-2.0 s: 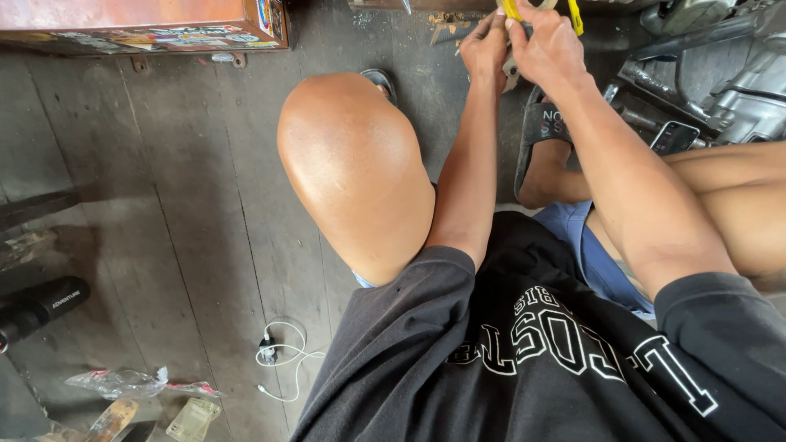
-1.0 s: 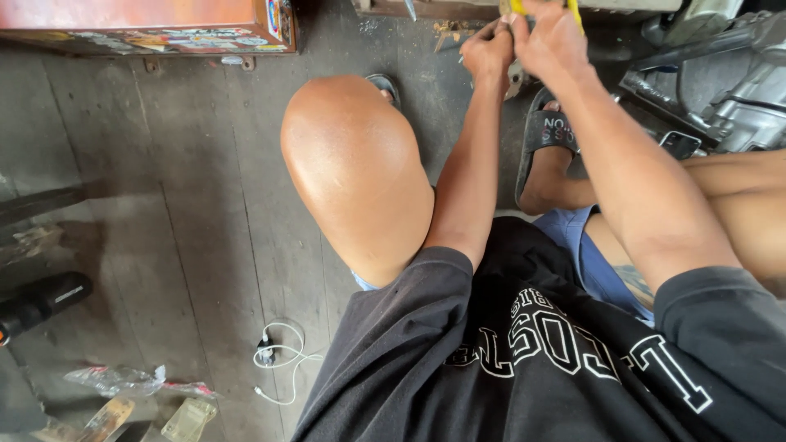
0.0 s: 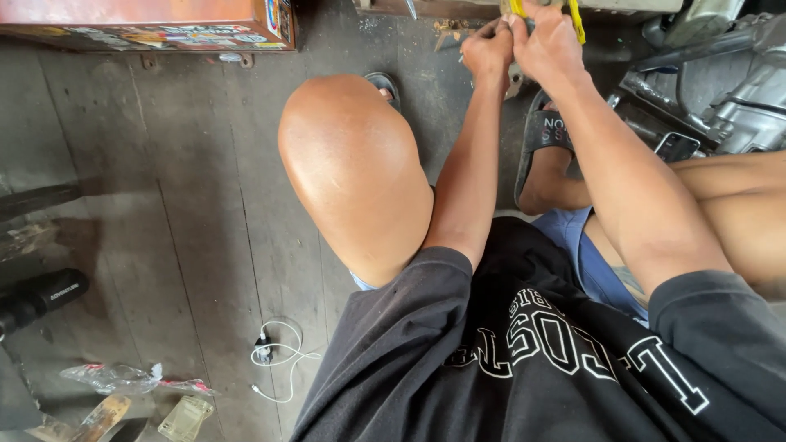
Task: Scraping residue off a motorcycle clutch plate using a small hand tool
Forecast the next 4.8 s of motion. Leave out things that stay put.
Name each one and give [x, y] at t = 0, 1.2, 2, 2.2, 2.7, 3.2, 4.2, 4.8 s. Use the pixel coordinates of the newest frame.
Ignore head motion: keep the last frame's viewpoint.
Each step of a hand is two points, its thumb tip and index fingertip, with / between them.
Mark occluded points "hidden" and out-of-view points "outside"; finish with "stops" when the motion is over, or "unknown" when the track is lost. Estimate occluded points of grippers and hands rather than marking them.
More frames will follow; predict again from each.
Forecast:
left hand: [504, 23]/[503, 24] [502, 20]/[501, 24] [503, 25]/[504, 28] [502, 25]/[503, 27] [505, 23]/[505, 27] [504, 20]/[499, 29] [511, 31]/[507, 41] [510, 34]/[507, 46]
right hand: [520, 20]/[527, 8] outside/[537, 1] [527, 10]/[537, 1] [527, 10]/[532, 5] outside [521, 28]/[523, 2] [527, 23]/[528, 10] [530, 22]/[534, 3]

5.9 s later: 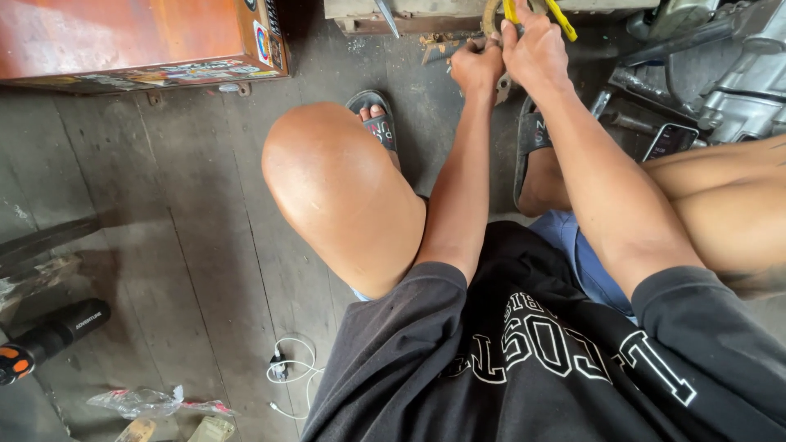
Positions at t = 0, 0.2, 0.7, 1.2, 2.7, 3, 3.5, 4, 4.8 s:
brown ring-shaped clutch plate: [513, 18] [514, 20] [513, 16] [515, 19] [514, 20] [514, 21] [512, 21] [504, 20] [479, 34]
yellow and grey utility knife: [511, 15] [508, 22] [510, 18] [509, 19] [511, 17] [513, 15] [512, 13] [522, 6] [527, 14]
left hand: [493, 40]/[493, 51] [494, 40]/[493, 50] [494, 38]/[494, 52] [495, 43]/[493, 52] [495, 42]/[494, 51] [495, 43]/[493, 52] [495, 39]/[492, 51] [481, 37]/[476, 40] [446, 25]/[461, 36]
right hand: [511, 30]/[517, 6] [510, 33]/[514, 3] [511, 34]/[515, 9] [507, 31]/[513, 17] [511, 27]/[518, 16] [511, 26]/[517, 11] [511, 26]/[520, 3] [522, 14]/outside [522, 42]/[536, 14]

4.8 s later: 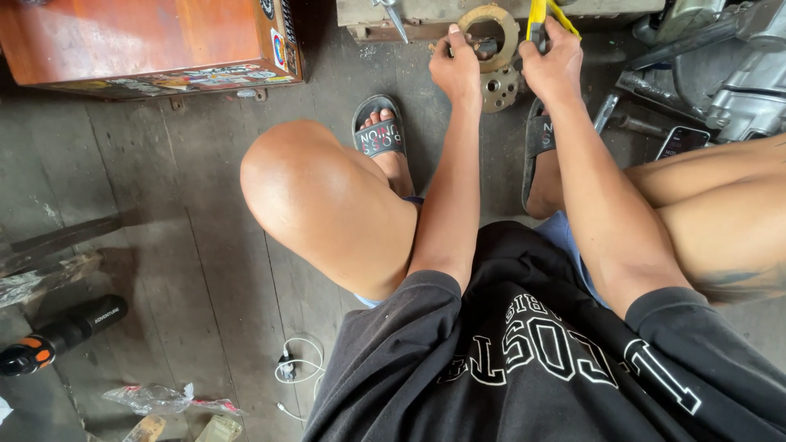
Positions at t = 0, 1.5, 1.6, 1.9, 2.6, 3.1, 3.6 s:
brown ring-shaped clutch plate: [486, 38] [476, 63] stops
yellow and grey utility knife: [537, 17] [523, 1] outside outside outside stops
left hand: [452, 30]/[469, 40] [448, 49]/[465, 60] stops
right hand: [531, 47]/[546, 18] [518, 19]/[528, 0] [515, 22]/[524, 1] [513, 28]/[519, 8] [525, 12]/[529, 6] [572, 7]/[545, 24] [577, 17]/[562, 19]

